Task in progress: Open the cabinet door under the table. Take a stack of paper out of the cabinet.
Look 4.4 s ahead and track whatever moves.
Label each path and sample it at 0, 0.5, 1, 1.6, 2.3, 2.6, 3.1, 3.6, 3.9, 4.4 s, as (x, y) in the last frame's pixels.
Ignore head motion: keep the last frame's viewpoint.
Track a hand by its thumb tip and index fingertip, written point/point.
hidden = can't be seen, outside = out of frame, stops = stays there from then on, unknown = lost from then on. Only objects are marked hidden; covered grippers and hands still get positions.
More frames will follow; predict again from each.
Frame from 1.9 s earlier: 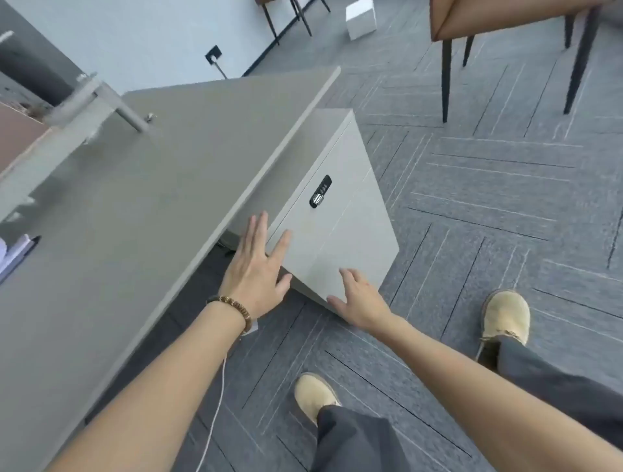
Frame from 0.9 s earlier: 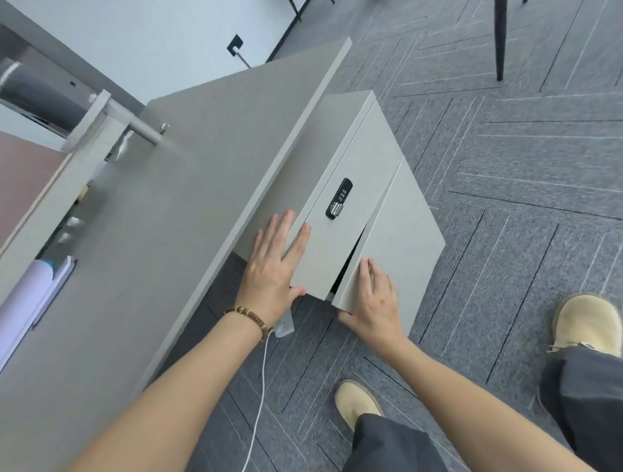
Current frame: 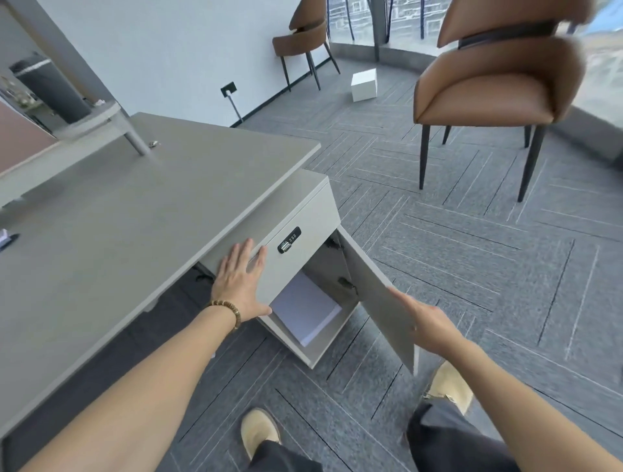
grey cabinet door: (378, 297) (389, 285) (398, 280) (408, 274) stops
stack of white paper: (305, 308) (305, 308) (305, 308) (305, 308) (305, 308) (305, 308) (305, 301) (311, 305) (323, 316) (322, 318)
left hand: (274, 309)/(261, 242) (278, 298)/(261, 241) (281, 289)/(262, 241) (320, 310)/(300, 284) (320, 319)/(297, 315) (315, 323)/(293, 321) (318, 324)/(291, 326) (332, 332)/(300, 332) (349, 345)/(316, 345) (333, 342)/(309, 351)
right hand: (410, 326)/(388, 285) (391, 304)/(406, 261) (376, 276)/(392, 239) (350, 286)/(355, 261) (332, 310)/(335, 295) (328, 310)/(332, 297) (324, 316)/(328, 298) (334, 323)/(342, 303) (349, 333)/(358, 313) (342, 327)/(353, 322)

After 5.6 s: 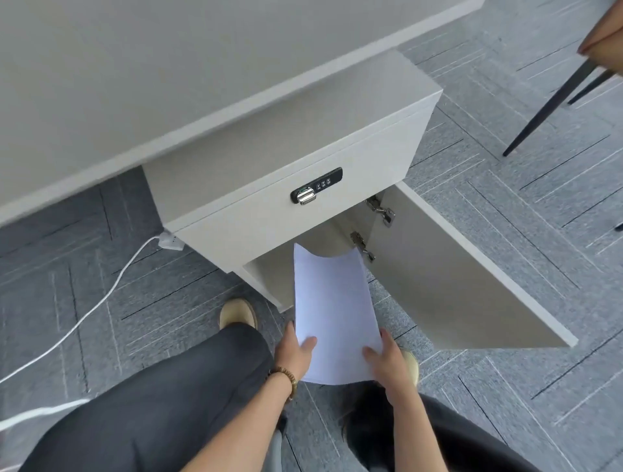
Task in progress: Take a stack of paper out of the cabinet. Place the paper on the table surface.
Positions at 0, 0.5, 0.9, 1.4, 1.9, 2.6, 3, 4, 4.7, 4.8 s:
stack of white paper: (334, 316) outside hidden hidden hidden hidden hidden outside outside outside
left hand: (314, 338)/(299, 325) outside/(254, 437) unknown
right hand: (369, 351)/(373, 333) outside unknown

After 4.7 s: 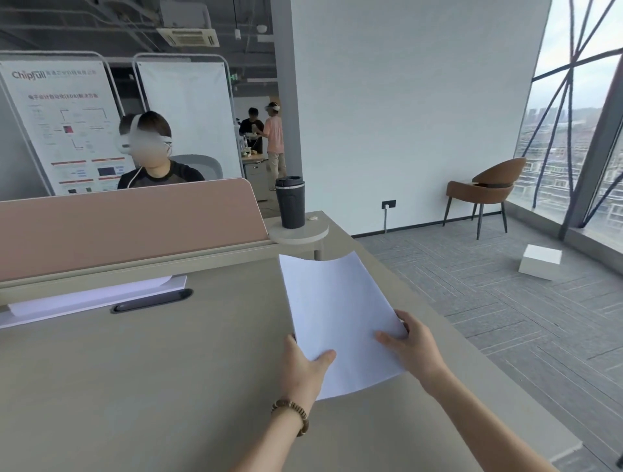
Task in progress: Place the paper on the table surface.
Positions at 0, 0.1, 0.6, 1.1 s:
stack of white paper: (341, 323) (348, 322) (359, 317) (356, 312)
left hand: (333, 353)/(311, 344) (340, 348)/(319, 340) (343, 338)/(331, 331) (346, 331)/(317, 328)
right hand: (375, 336)/(382, 316) (380, 333)/(385, 315) (388, 323)/(389, 311) (386, 319)/(397, 316)

